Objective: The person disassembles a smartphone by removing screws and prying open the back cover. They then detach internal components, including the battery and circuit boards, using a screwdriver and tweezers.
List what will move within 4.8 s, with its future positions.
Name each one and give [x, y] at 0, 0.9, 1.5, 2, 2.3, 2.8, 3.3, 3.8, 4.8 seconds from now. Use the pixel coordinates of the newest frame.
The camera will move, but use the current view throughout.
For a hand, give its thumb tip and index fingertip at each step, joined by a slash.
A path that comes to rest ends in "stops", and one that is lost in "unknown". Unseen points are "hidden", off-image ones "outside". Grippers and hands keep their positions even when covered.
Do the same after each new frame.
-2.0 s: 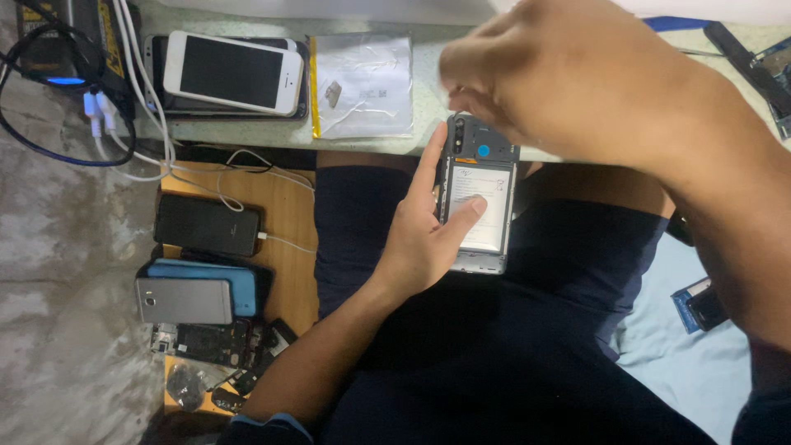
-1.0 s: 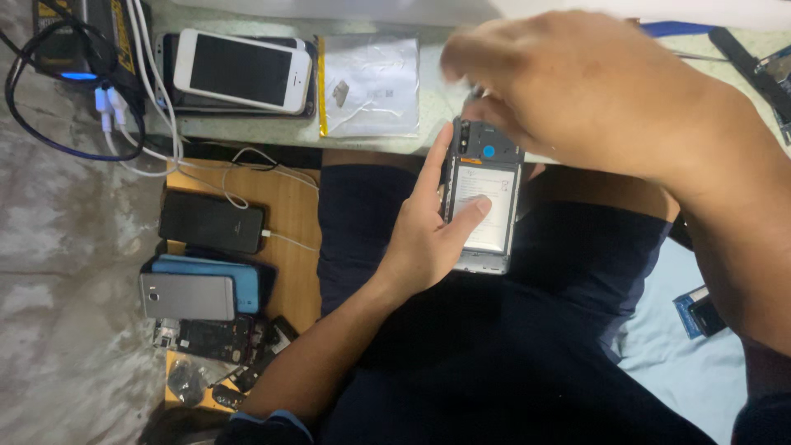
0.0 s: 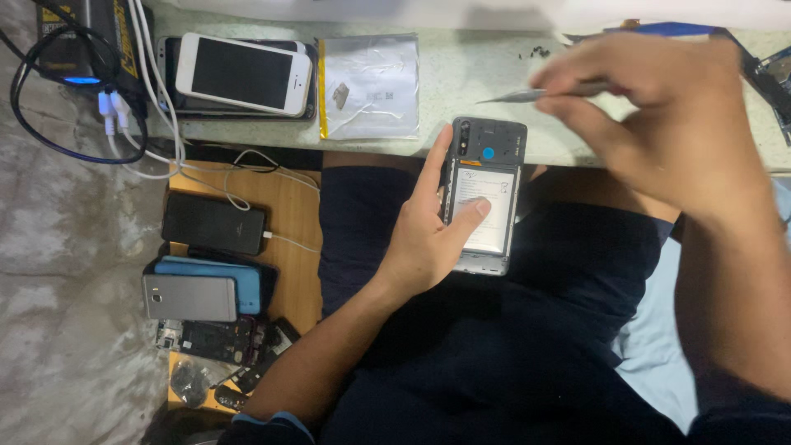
silver precision screwdriver with red cap: [562, 91] [562, 110] [562, 120] [590, 141] [558, 148] [535, 45] [491, 113] [498, 109] [593, 104]
right hand: [551, 101]/[557, 92] [572, 136]/[542, 79] [579, 143]/[563, 114] [572, 141]/[589, 133] [539, 147]/[557, 145] [488, 123]/[483, 100] [489, 121]/[483, 83] [491, 121]/[500, 94] [581, 117]/[586, 105]

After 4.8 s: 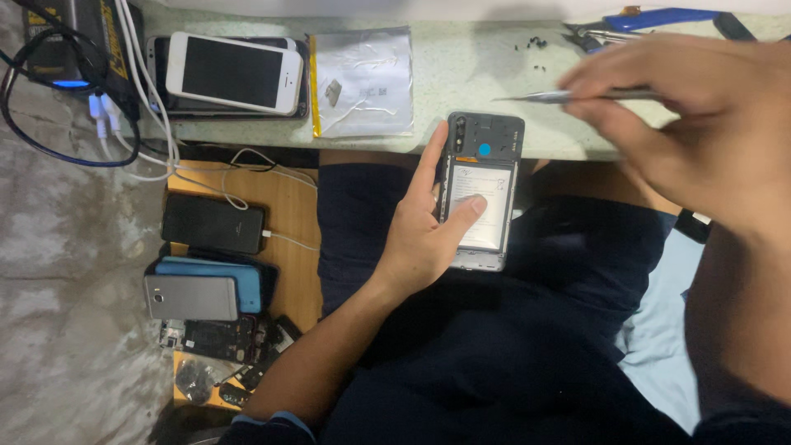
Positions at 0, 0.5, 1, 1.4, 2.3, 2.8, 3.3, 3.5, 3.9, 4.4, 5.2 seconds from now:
silver precision screwdriver with red cap: [587, 95] [602, 121] [593, 118] [585, 116] [579, 60] [623, 111] [579, 117] [574, 117] [542, 108] [508, 99] [524, 103]
right hand: [576, 108]/[580, 96] [599, 123]/[612, 123] [573, 134]/[556, 71] [571, 124]/[560, 67] [566, 61]/[570, 51] [612, 119]/[613, 96] [553, 123]/[587, 89] [547, 124]/[574, 95] [519, 126]/[531, 109] [506, 106]/[515, 81] [521, 117]/[526, 91]

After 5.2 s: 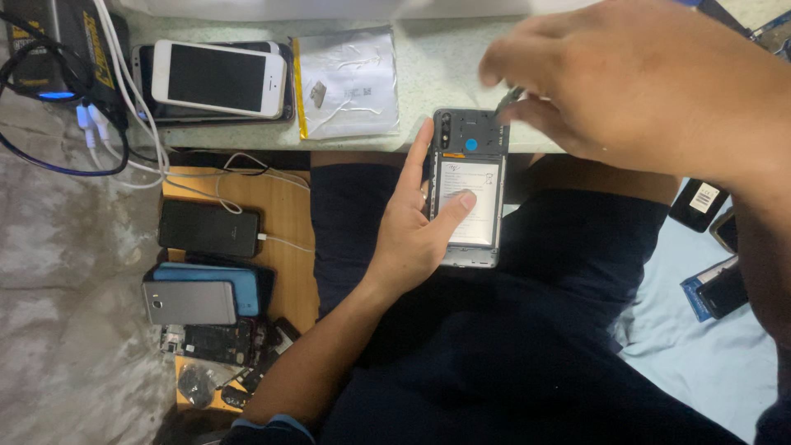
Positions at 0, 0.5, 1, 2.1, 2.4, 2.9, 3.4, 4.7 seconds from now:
silver precision screwdriver with red cap: [510, 99] [508, 107] [626, 110] [553, 142] [557, 133] [576, 98] hidden [543, 133]
right hand: [508, 113]/[513, 87] [512, 117]/[512, 90] [613, 111]/[616, 105] [567, 149]/[563, 133] [570, 142]/[570, 128] [589, 110]/[581, 93] [558, 119]/[535, 65] [524, 139]/[524, 114]

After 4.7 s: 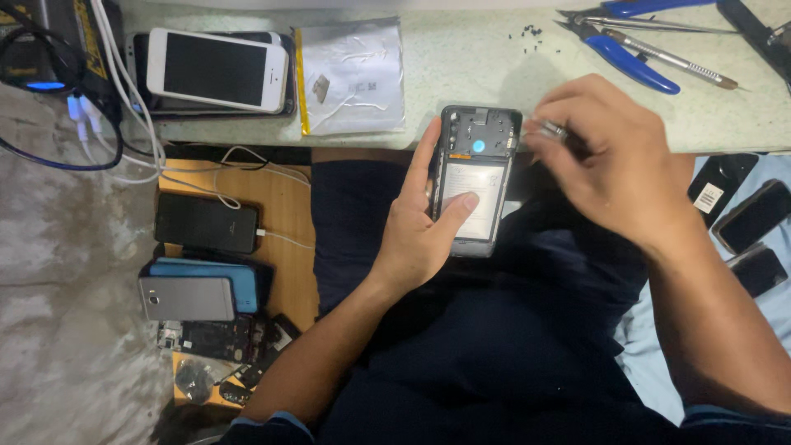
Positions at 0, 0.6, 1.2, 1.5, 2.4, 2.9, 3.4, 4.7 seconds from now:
opened smartphone with exposed battery: [475, 182] [475, 184] [476, 187] [480, 184] [480, 112] [489, 117] [475, 162] [493, 190]
silver precision screwdriver with red cap: [552, 130] [524, 133] [524, 137] [528, 136] [601, 146] [523, 179] [519, 208] [704, 79]
left hand: [472, 200]/[434, 121] [485, 210]/[442, 130] [478, 217]/[445, 134] [470, 218]/[453, 128] [462, 150]/[437, 65] [489, 175]/[456, 89] [480, 191]/[440, 85] [483, 190]/[493, 112]
right hand: [533, 136]/[533, 110] [506, 159]/[514, 112] [502, 167]/[512, 112] [501, 159]/[511, 106] [563, 139]/[556, 130] [473, 221]/[524, 128] [488, 252]/[505, 156] [567, 127]/[577, 82]

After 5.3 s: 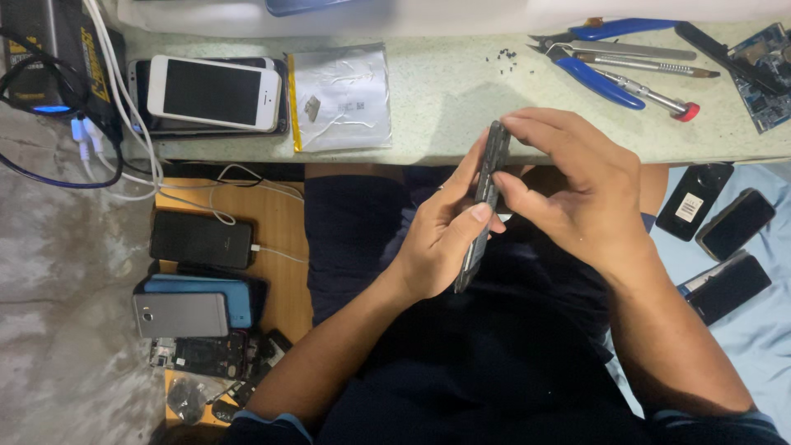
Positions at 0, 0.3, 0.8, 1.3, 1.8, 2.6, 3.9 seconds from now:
opened smartphone with exposed battery: [483, 204] [488, 207] [490, 210] [495, 213] [494, 201] [490, 201] [475, 182]
flat steel scalpel pry tool: [630, 51] [630, 51] [630, 51] [630, 51] [630, 51] [630, 51] [613, 55]
left hand: [485, 208]/[486, 132] [495, 218]/[494, 144] [494, 221]/[496, 144] [501, 225]/[497, 148] [507, 228]/[496, 151] [507, 227]/[494, 149] [484, 190]/[436, 81]
right hand: [496, 174]/[513, 119] [502, 182]/[520, 122] [494, 183]/[525, 128] [506, 179]/[527, 125] [515, 185]/[524, 131] [514, 190]/[513, 137] [636, 71]/[644, 60]

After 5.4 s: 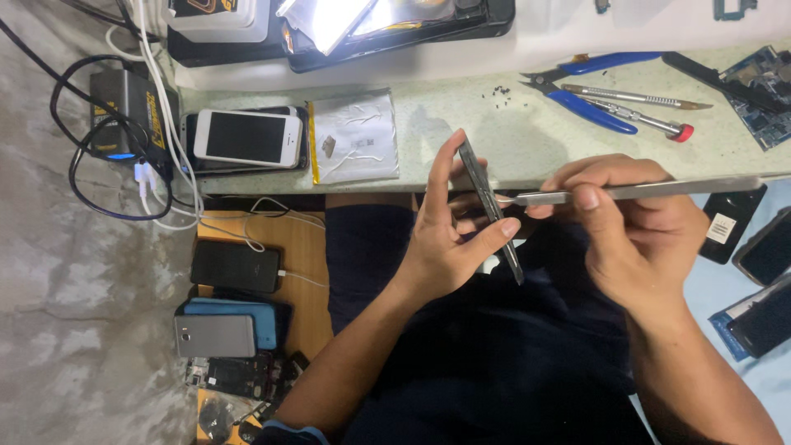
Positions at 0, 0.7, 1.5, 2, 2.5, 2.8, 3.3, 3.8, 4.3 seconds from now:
opened smartphone with exposed battery: [489, 208] [488, 212] [478, 207] [473, 207] [475, 208] [474, 209] [477, 213] stops
flat steel scalpel pry tool: [630, 192] [613, 191] [595, 196] [561, 233] [553, 243] [543, 253] [544, 249] [545, 252] [592, 218]
left hand: [511, 229]/[458, 135] [507, 233]/[457, 137] [491, 231]/[448, 136] [486, 224]/[442, 133] [487, 225]/[442, 131] [489, 231]/[444, 135] [491, 229]/[446, 134] [471, 200]/[456, 137] [489, 211]/[467, 149]
right hand: [586, 187]/[579, 183] [577, 185]/[574, 184] [547, 194]/[549, 189] [536, 226]/[545, 208] [533, 232]/[542, 216] [525, 239]/[536, 231] [533, 229]/[540, 226] [533, 236]/[539, 229] [568, 197]/[565, 210]

